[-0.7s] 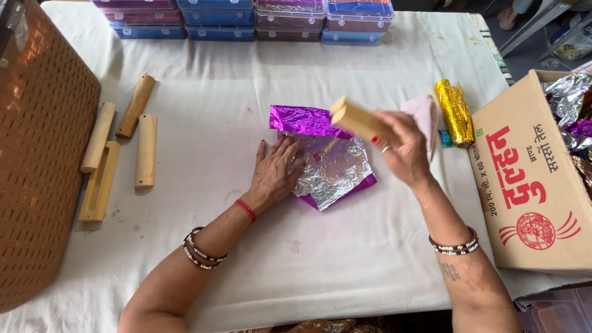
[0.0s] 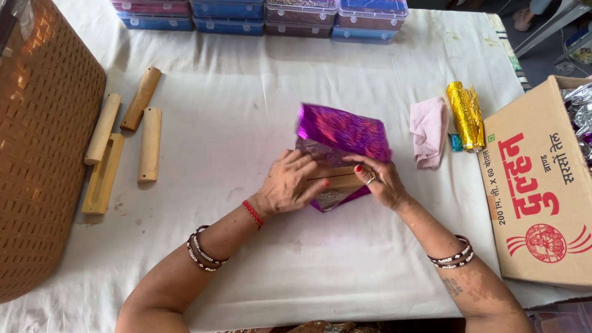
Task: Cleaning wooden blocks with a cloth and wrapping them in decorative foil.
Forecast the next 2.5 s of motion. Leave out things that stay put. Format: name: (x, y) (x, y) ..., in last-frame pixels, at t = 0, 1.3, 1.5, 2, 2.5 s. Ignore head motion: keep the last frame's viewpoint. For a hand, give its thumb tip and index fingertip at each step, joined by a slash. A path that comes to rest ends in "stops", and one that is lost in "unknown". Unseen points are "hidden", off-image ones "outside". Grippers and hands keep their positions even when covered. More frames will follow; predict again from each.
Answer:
purple and silver foil sheet: (340, 151) (335, 146) (333, 143) (356, 143) (347, 141)
left hand: (326, 182)/(324, 165) (312, 179)/(310, 174) (312, 180)/(309, 174) (320, 201)/(328, 189) (316, 190)/(317, 182)
right hand: (353, 167)/(345, 158) (347, 182)/(343, 166) (337, 189)/(334, 169) (333, 202)/(333, 187) (356, 194)/(369, 186)

